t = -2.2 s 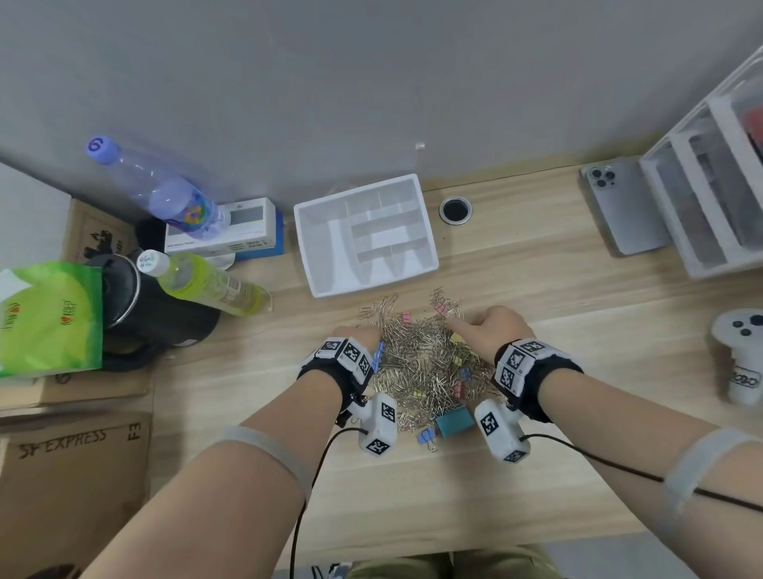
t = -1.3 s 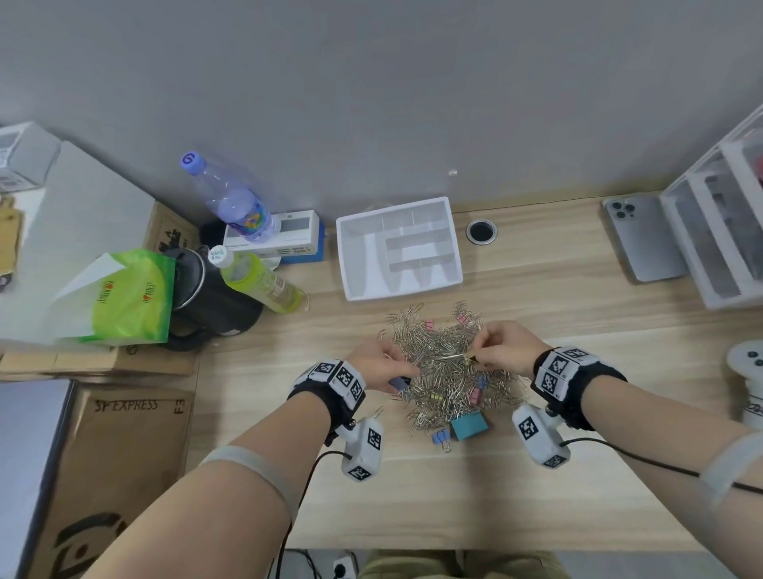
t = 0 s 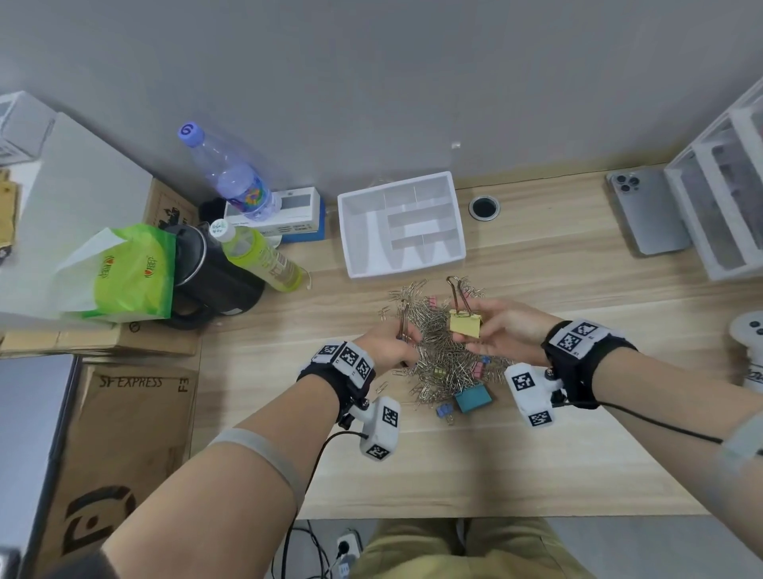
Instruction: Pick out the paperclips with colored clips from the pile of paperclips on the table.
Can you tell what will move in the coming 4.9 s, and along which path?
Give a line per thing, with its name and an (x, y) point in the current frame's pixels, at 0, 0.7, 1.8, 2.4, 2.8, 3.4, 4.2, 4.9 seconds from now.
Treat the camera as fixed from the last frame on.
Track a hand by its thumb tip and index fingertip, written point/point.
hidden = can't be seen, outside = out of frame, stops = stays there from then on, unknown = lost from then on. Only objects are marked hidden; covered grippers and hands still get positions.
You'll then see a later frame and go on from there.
large yellow binder clip: (465, 324) (452, 329) hidden (403, 370) (396, 377) (405, 382) (419, 375) (412, 347)
large teal binder clip: (472, 398) (472, 398) (472, 398) (472, 403) hidden hidden (472, 387) (483, 365)
large blue binder clip: (405, 355) (412, 359) (419, 354) (390, 379) (386, 385) (394, 388) (405, 384) (400, 363)
left hand: (411, 365)/(419, 345) (444, 335)/(440, 335) (451, 322)/(445, 340) (411, 371)/(413, 361) (405, 378)/(408, 375) (420, 381)/(424, 373) (435, 357)/(435, 372) (431, 318)/(425, 349)
right hand: (478, 339)/(449, 308) (456, 347)/(437, 316) (431, 349)/(433, 335) (450, 398)/(487, 383) (442, 411)/(475, 388) (483, 392)/(479, 379) (458, 375)/(447, 377) (448, 340)/(463, 352)

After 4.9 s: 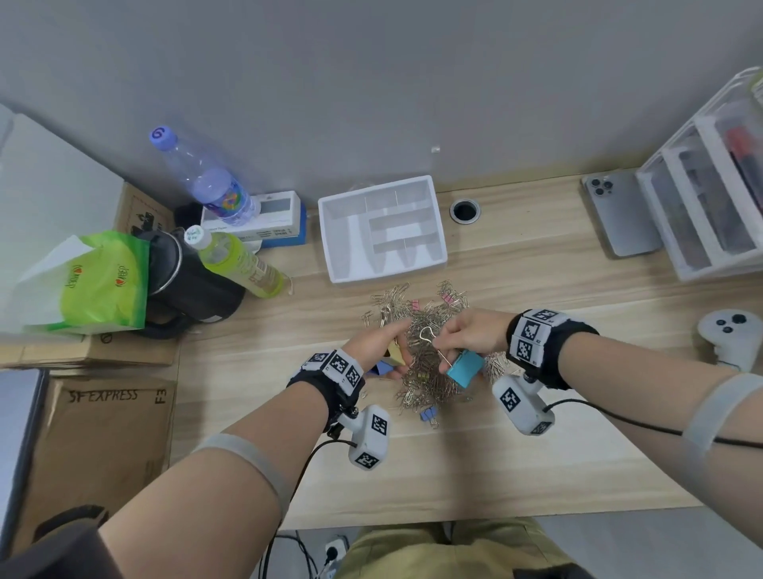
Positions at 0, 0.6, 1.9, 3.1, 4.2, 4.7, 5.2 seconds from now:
large yellow binder clip: (395, 352) (387, 274) (399, 229) (403, 232) stops
large teal binder clip: (465, 368) (433, 258) (418, 225) stops
large blue binder clip: (383, 368) (369, 288) hidden hidden hidden hidden (386, 229)
left hand: (413, 322)/(408, 354) (390, 247)/(394, 262) (400, 209)/(406, 207) (402, 207)/(396, 178) (405, 206)/(409, 204) (410, 219)/(408, 222) (375, 252)/(364, 216)
right hand: (430, 345)/(446, 356) (437, 241)/(439, 244) (424, 205)/(416, 205) (425, 205)/(416, 207) (423, 197)/(416, 198) (439, 203)/(430, 192) (470, 251)/(460, 249)

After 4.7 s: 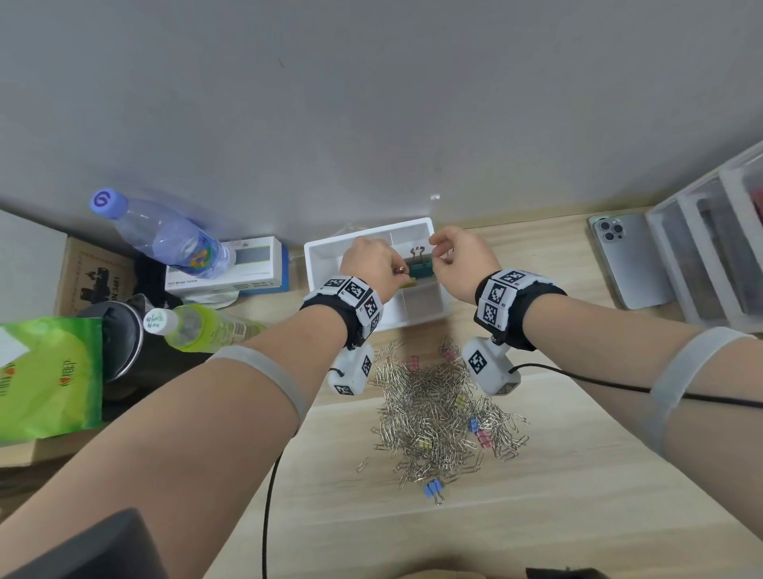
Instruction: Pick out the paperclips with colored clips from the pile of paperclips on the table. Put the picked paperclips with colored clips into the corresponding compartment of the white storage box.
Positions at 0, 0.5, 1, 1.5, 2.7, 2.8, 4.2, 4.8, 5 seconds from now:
small blue binder clip: (433, 487) (433, 487) (433, 487) (433, 487) (433, 487) (433, 487) (399, 408) (398, 305) (395, 305)
small blue binder clip: (473, 425) (473, 425) (473, 425) (473, 425) (473, 425) (473, 425) (409, 405) (399, 361) (396, 347)
left hand: (407, 273)/(405, 274) (370, 317)/(355, 273) (422, 459)/(424, 440) (429, 455)/(434, 458) (425, 444)/(422, 449) (436, 458)/(431, 453) (389, 408)/(396, 406) (380, 307)/(379, 301) (382, 302)/(384, 301)
right hand: (440, 258)/(430, 244) (476, 315)/(465, 312) (457, 413)/(456, 398) (463, 423)/(466, 414) (509, 405)/(500, 409) (496, 418)/(502, 422) (408, 398)/(417, 405) (406, 299)/(407, 308) (406, 301)/(405, 303)

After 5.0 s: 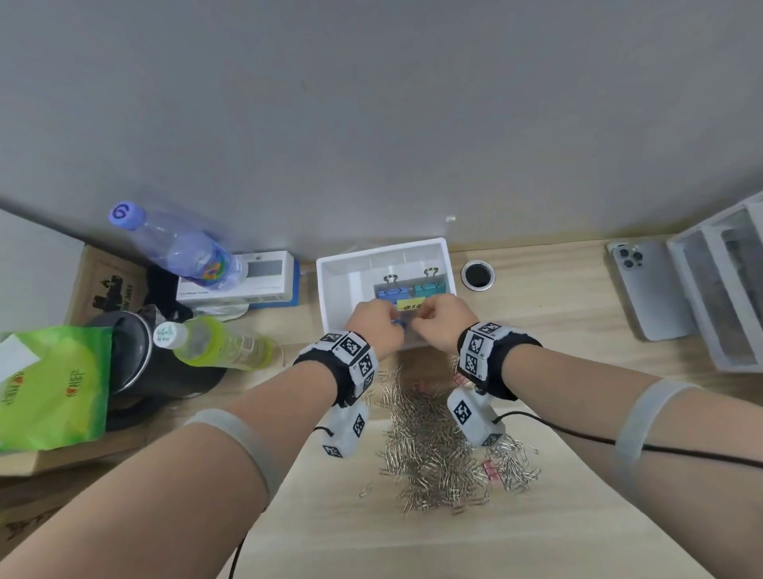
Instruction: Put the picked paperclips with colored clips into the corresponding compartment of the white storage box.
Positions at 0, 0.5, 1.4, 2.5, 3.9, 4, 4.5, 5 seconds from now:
small blue binder clip: (405, 368) (400, 336) stops
small pink binder clip: (491, 470) (491, 470) hidden hidden (460, 424) (461, 419) hidden hidden
small pink binder clip: hidden hidden (422, 387) hidden (442, 417) (443, 411) hidden hidden
small pink binder clip: (458, 378) (458, 378) hidden (462, 372) (453, 420) (454, 417) hidden hidden
left hand: (393, 321)/(394, 320) (383, 339)/(392, 347) (415, 399)/(410, 362) (415, 395)/(405, 394) (436, 409)/(436, 411) (431, 405)/(432, 398) (375, 359)/(373, 366) (386, 379)/(385, 385)
right hand: (416, 321)/(415, 324) (436, 327)/(432, 320) (488, 482)/(493, 479) (462, 371)/(467, 369) (427, 386)/(428, 412) (427, 383)/(429, 406) (416, 276)/(416, 264) (389, 261)/(389, 261)

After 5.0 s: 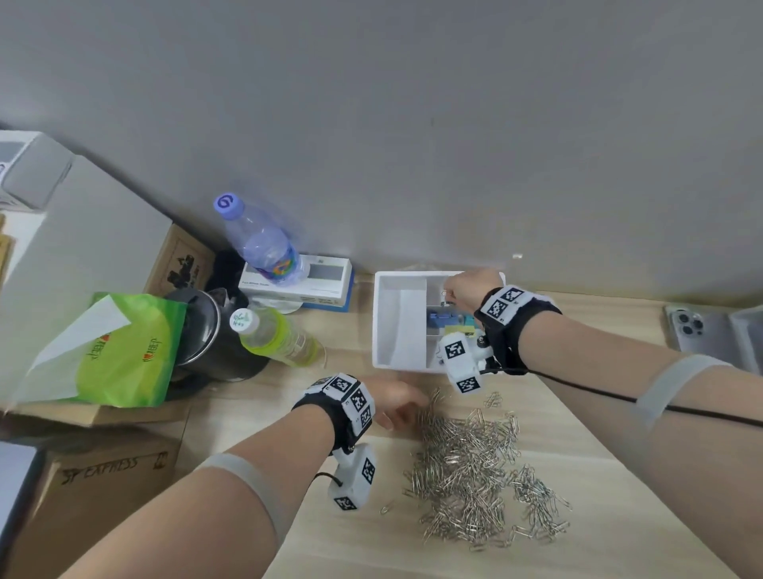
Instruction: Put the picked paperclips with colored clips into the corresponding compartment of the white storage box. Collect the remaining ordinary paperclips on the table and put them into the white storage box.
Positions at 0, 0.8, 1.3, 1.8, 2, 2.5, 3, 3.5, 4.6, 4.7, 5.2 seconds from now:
pile of silver paperclips: (471, 475) (471, 475) (467, 489) (469, 508) (475, 509) (475, 513) (469, 508) (460, 523) (448, 536) (453, 538) (459, 550)
left hand: (427, 401)/(423, 406) (423, 421)/(415, 416) (452, 429)/(449, 385) (465, 483)/(462, 441) (454, 448)/(440, 407) (473, 482)/(461, 444) (434, 459)/(416, 422) (408, 481)/(388, 439) (368, 497)/(367, 471) (380, 495)/(377, 464) (422, 502)/(428, 484)
right hand: (447, 286)/(445, 286) (508, 293)/(502, 293) (483, 420)/(486, 390) (478, 477)/(459, 451) (492, 442)/(490, 413) (479, 476)/(461, 441) (497, 467)/(501, 435) (461, 458)/(461, 431) (413, 491)/(395, 473) (417, 498)/(407, 488) (451, 452)/(441, 430)

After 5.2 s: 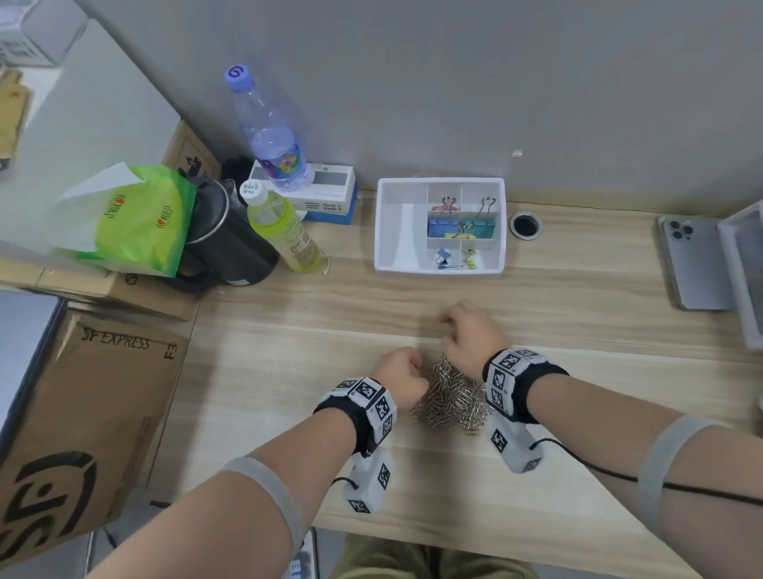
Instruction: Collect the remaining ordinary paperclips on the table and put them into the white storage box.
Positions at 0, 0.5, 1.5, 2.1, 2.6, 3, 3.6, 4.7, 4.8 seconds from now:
white compartment storage box: (440, 226) (442, 226) (354, 355) (363, 365) (383, 362) stops
pile of silver paperclips: (454, 395) (453, 398) (453, 398) (459, 395) (464, 402) (467, 405) (478, 413) (381, 415) (380, 414)
left hand: (419, 383)/(426, 371) (402, 380)/(411, 363) (322, 342)/(297, 333) (308, 397)/(304, 382) (337, 392)/(327, 388) (341, 388)/(331, 387) (340, 387)/(331, 388) (333, 391)/(334, 384) (333, 389)/(334, 385)
right hand: (448, 337)/(439, 322) (442, 301)/(445, 265) (421, 380)/(397, 366) (462, 427)/(462, 341) (458, 416)/(447, 347) (449, 412)/(442, 358) (476, 387)/(463, 377) (401, 411)/(390, 395) (407, 406)/(393, 390)

